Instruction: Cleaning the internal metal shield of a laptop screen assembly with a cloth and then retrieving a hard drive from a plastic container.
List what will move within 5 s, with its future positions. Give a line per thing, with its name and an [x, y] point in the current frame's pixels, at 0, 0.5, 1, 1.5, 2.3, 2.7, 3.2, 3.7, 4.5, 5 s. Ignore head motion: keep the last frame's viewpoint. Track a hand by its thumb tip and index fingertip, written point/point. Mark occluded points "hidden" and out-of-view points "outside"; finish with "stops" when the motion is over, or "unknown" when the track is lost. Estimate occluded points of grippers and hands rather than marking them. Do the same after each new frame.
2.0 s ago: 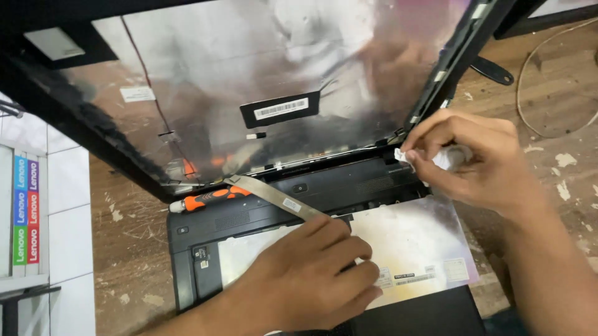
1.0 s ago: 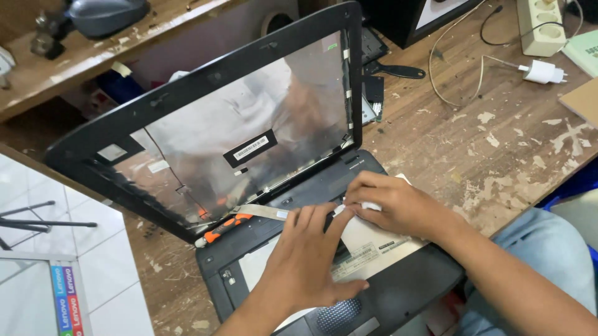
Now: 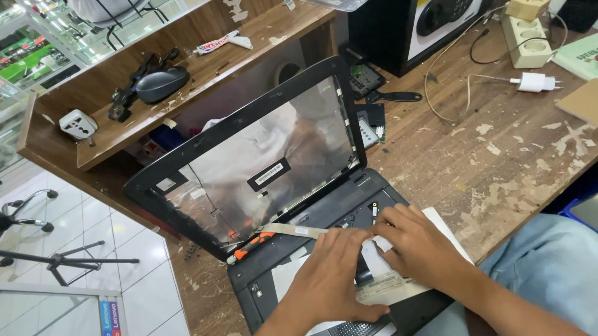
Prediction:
crumpled white cloth: [381, 243] [404, 234] [430, 217] [446, 209] [434, 219] [433, 216] [376, 207] stops
white-backed LCD panel: [374, 273] [373, 274] [373, 274] [373, 271] [373, 267] [370, 264] [369, 254] [370, 254] [367, 253] [308, 297]
clear plastic container: [338, 3] [338, 3] [338, 3] [338, 3] [338, 3] [338, 3] [338, 3] outside outside [393, 150]
open black hard drive: hidden hidden hidden hidden hidden hidden hidden hidden outside [403, 152]
left hand: [384, 314]/[371, 236] [383, 309]/[373, 240] [382, 310]/[370, 238] [381, 310]/[369, 237] [379, 280]/[367, 236] [373, 274]/[366, 234] [349, 253]/[361, 232] [370, 277]/[365, 239] [377, 277]/[362, 239] [286, 213]/[292, 210]
right hand: [386, 246]/[374, 236] [394, 236]/[389, 231] [413, 217]/[409, 216] [428, 213]/[424, 213] [415, 219]/[412, 219] [410, 218]/[407, 216] [364, 102]/[363, 71] outside outside [482, 177]/[497, 161]

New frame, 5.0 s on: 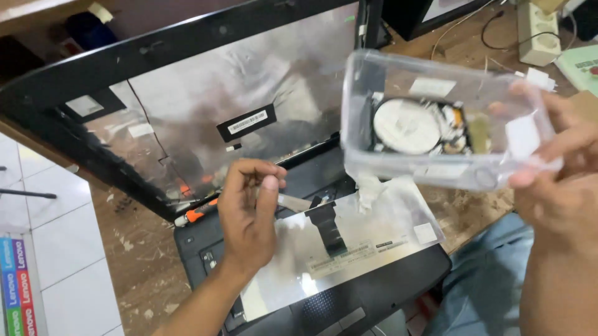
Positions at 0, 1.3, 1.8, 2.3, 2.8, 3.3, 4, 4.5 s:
clear plastic container: [444, 121] [330, 239] [324, 246] [332, 246] [334, 249] [343, 248] [356, 248] [356, 248]
open black hard drive: [420, 127] [341, 241] [344, 245] [346, 243] [348, 246] [356, 226] [310, 238] [328, 225]
shiny hard drive platter: [406, 126] [332, 241] [332, 241] [332, 241] [335, 244] [342, 229] [307, 250] hidden
left hand: [269, 179]/[277, 175] [315, 200]/[309, 210] [314, 202]/[309, 215] [317, 202]/[311, 215] [318, 202]/[311, 217] [314, 209]/[310, 204] [290, 283]/[323, 172] [352, 282]/[325, 180]
right hand: [511, 174]/[534, 159] [363, 267]/[342, 228] [364, 272]/[338, 219] [377, 266]/[361, 213] [379, 271]/[364, 210] [383, 244]/[397, 194] [330, 238]/[341, 189] [393, 215]/[337, 194]

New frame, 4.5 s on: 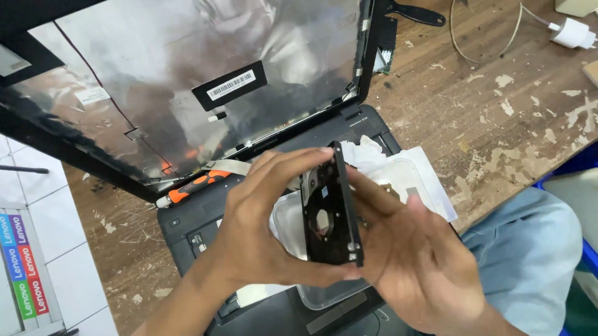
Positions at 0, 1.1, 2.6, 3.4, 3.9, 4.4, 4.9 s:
open black hard drive: [329, 210] [349, 244] [271, 216] [287, 223] [324, 249] [326, 250] [333, 257]
shiny hard drive platter: hidden [445, 199] [395, 221] [413, 226] [440, 229] [421, 242] [416, 233]
left hand: [357, 275]/[325, 157] [366, 321]/[361, 177] [234, 261]/[299, 134] [253, 267]/[315, 151] [331, 318]/[336, 182] [325, 326]/[340, 170] [319, 330]/[347, 170]
right hand: [408, 199]/[340, 172] [487, 174]/[434, 156] [369, 253]/[362, 207] [378, 276]/[384, 194] [395, 276]/[405, 190] [375, 246]/[370, 199] [342, 257]/[337, 205]

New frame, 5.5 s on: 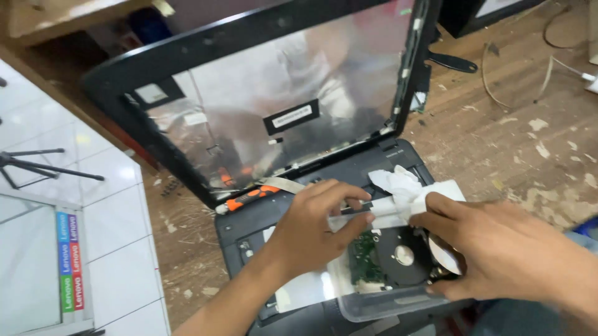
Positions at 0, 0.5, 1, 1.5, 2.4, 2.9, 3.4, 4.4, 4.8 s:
clear plastic container: [397, 261] [380, 246] [358, 188] [346, 174] [351, 171] stops
open black hard drive: [411, 255] [390, 232] [368, 192] [352, 174] [358, 175] stops
shiny hard drive platter: [445, 254] [421, 231] [480, 194] [437, 213] [404, 246] [407, 250] [399, 281] [431, 238] [447, 234]
shiny hard drive platter: hidden hidden hidden hidden hidden hidden [402, 281] [375, 224] [367, 211]
left hand: [372, 218]/[369, 202] [356, 199]/[356, 196] [323, 169]/[322, 164] [304, 154]/[300, 150] [410, 285]/[405, 217] [410, 290]/[410, 227] [420, 320]/[425, 252] [392, 253]/[386, 199] [384, 235]/[395, 209]
right hand: [433, 289]/[413, 224] [411, 260]/[393, 203] [449, 214]/[439, 170] [438, 211]/[429, 200] [418, 242]/[413, 219] [419, 246]/[413, 229] [415, 264]/[413, 252] [447, 235]/[424, 216] [486, 227]/[444, 191]

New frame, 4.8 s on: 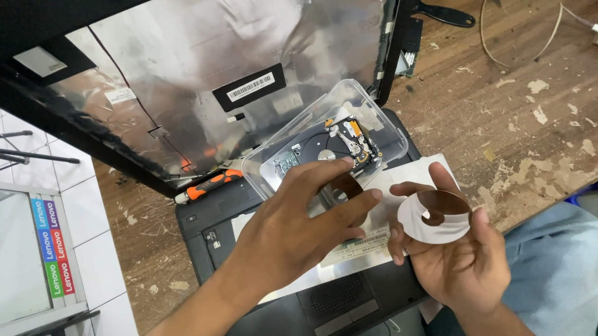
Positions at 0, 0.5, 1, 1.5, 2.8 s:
shiny hard drive platter: [435, 217] [436, 221] [418, 227] [408, 235] [382, 256]
shiny hard drive platter: [342, 198] [346, 205] [337, 208] [335, 213] [365, 258]
left hand: [363, 223]/[373, 197] [367, 245]/[375, 208] [322, 245]/[334, 174] [298, 242]/[334, 173] [374, 315]/[371, 220]
right hand: [479, 210]/[432, 169] [482, 229]/[447, 186] [456, 235]/[426, 192] [429, 262]/[416, 200] [379, 300]/[401, 245]

